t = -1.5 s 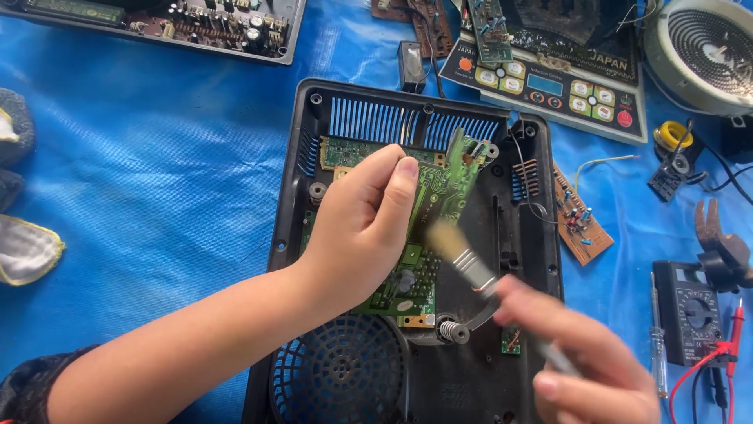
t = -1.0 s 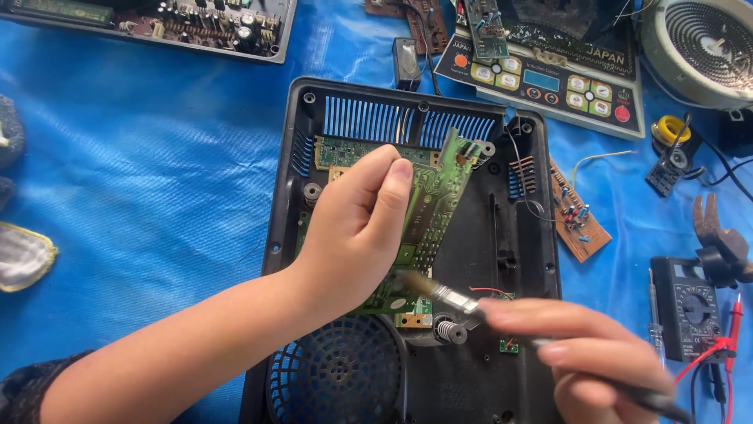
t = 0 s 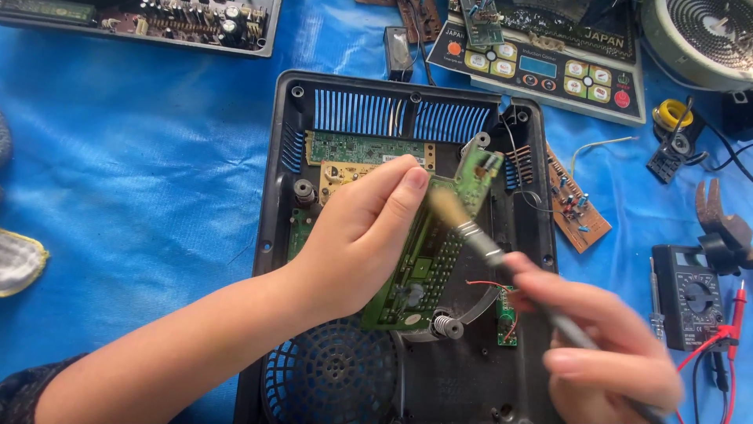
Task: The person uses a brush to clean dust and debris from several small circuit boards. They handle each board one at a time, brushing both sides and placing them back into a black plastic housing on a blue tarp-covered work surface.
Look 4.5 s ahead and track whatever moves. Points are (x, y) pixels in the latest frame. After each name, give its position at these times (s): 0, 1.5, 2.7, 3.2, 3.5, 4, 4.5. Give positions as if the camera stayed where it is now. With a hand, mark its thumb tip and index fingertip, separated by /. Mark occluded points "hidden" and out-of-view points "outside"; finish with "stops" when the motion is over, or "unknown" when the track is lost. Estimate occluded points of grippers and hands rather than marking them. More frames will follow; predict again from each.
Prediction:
green and brown button circuit board: (431, 245) (375, 249) (397, 239) (390, 254) (396, 234) (407, 249) (405, 243)
paintbrush with black handle: (518, 278) (547, 279) (531, 265) (519, 300) (507, 296) (508, 328) (505, 313)
left hand: (417, 174)/(401, 223) (423, 194)/(435, 212) (388, 139)/(399, 160) (438, 180)/(445, 176) (395, 149)/(443, 154) (381, 154)/(466, 177) (378, 145)/(465, 171)
right hand: (561, 375)/(544, 386) (615, 345)/(580, 337) (591, 303)/(565, 299) (592, 345)/(570, 347) (581, 342)/(558, 340) (585, 368)/(561, 367) (579, 340)/(562, 348)

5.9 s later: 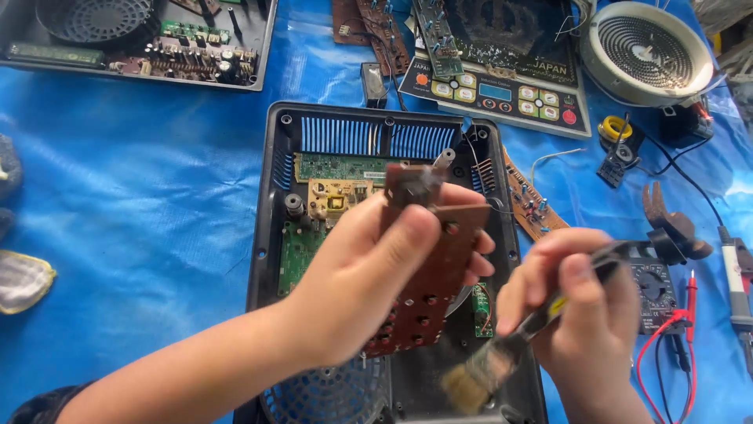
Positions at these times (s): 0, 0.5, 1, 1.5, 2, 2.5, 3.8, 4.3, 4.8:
green and brown button circuit board: (431, 269) (484, 364) (533, 281) (511, 254) (504, 256) (487, 252) (489, 255) (486, 256) (477, 250)
paintbrush with black handle: (535, 324) (530, 422) (541, 409) (532, 373) (526, 372) (509, 365) (511, 364) (508, 364) (502, 361)
left hand: (422, 214)/(481, 214) (466, 355)/(488, 350) outside outside/(228, 415) outside outside outside outside outside/(192, 407)
right hand: (569, 261)/(539, 252) (510, 359)/(460, 299) (551, 295)/(527, 287) (535, 258)/(539, 248) (526, 261)/(529, 249) (507, 260)/(511, 233) (506, 258)/(500, 238) (502, 260)/(495, 240) (499, 257)/(504, 240)

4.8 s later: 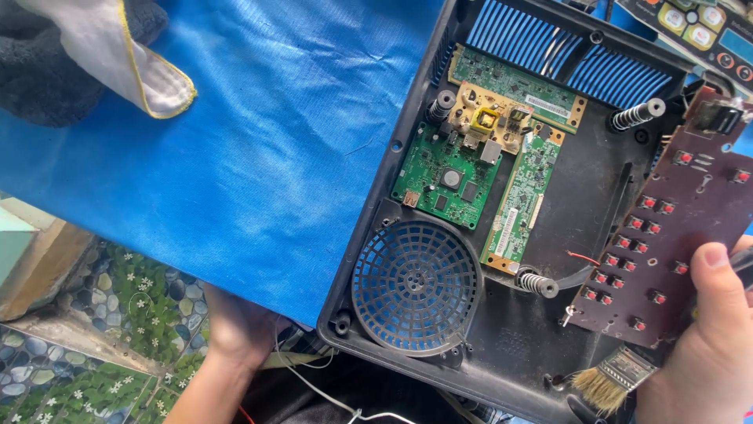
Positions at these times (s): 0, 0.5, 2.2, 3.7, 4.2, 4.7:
green and brown button circuit board: (665, 233) (673, 237) (673, 242) (550, 201) (544, 194) (540, 181)
paintbrush with black handle: (635, 363) (647, 369) (655, 364) (603, 250) (648, 202) (631, 245)
left hand: (216, 270)/(276, 262) (311, 225)/(346, 219) unknown
right hand: (706, 253)/(713, 235) (712, 254)/(710, 234) (725, 247)/(717, 233) (655, 298)/(643, 296) (722, 306)/(718, 271) outside/(741, 271)

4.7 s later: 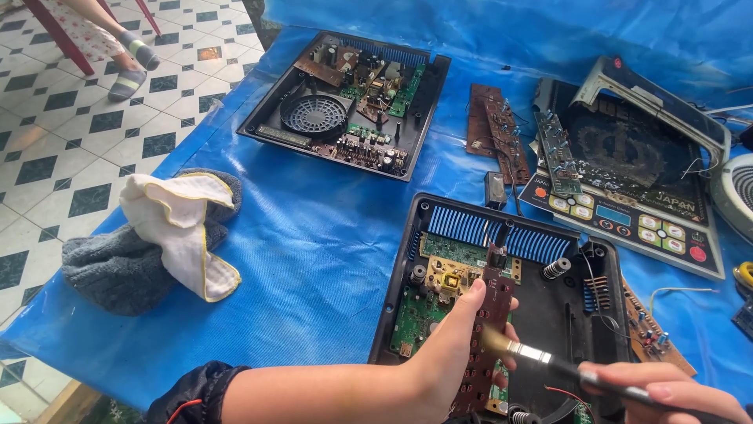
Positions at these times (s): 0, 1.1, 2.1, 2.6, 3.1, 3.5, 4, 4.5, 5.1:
green and brown button circuit board: (489, 330) (492, 341) (491, 342) (475, 326) (476, 327) (509, 365) (530, 376) (536, 345) (516, 321)
paintbrush with black handle: (576, 373) (610, 348) (604, 369) (583, 387) (579, 410) (618, 412) (636, 407) (610, 380) (617, 389)
left hand: (478, 279)/(522, 309) (490, 281)/(535, 320) (489, 281)/(541, 318) (453, 265)/(516, 297) (461, 267)/(517, 297) (538, 320)/(523, 329) (512, 337)/(523, 339) (519, 322)/(513, 328) (497, 302)/(496, 304)
right hand: (686, 408)/(655, 386) (684, 395)/(656, 380) outside/(660, 421) outside outside (682, 406)/(631, 395) (711, 401)/(649, 382) (587, 408)/(593, 401) outside

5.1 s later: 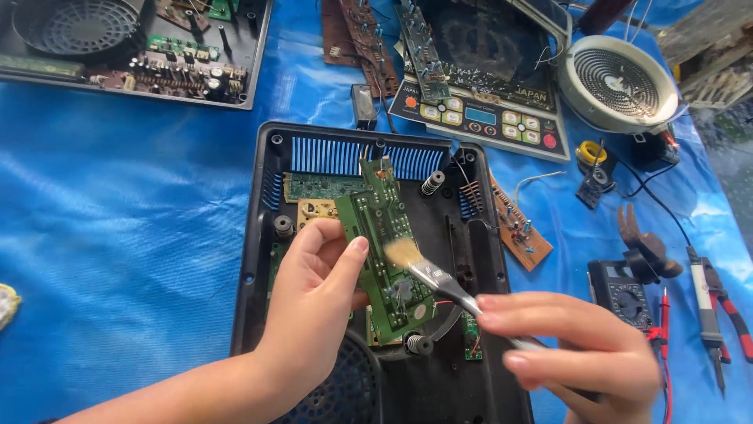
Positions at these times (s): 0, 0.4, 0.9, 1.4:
green and brown button circuit board: (386, 257) (393, 259) (397, 260) (401, 267)
paintbrush with black handle: (482, 311) (518, 298) (588, 276) (587, 256)
left hand: (364, 241)/(363, 244) (372, 251)/(362, 253) (375, 262)/(367, 259) (375, 269)/(366, 263)
right hand: (519, 363)/(508, 350) (579, 369)/(561, 362) (699, 271)/(671, 256) (685, 235)/(653, 228)

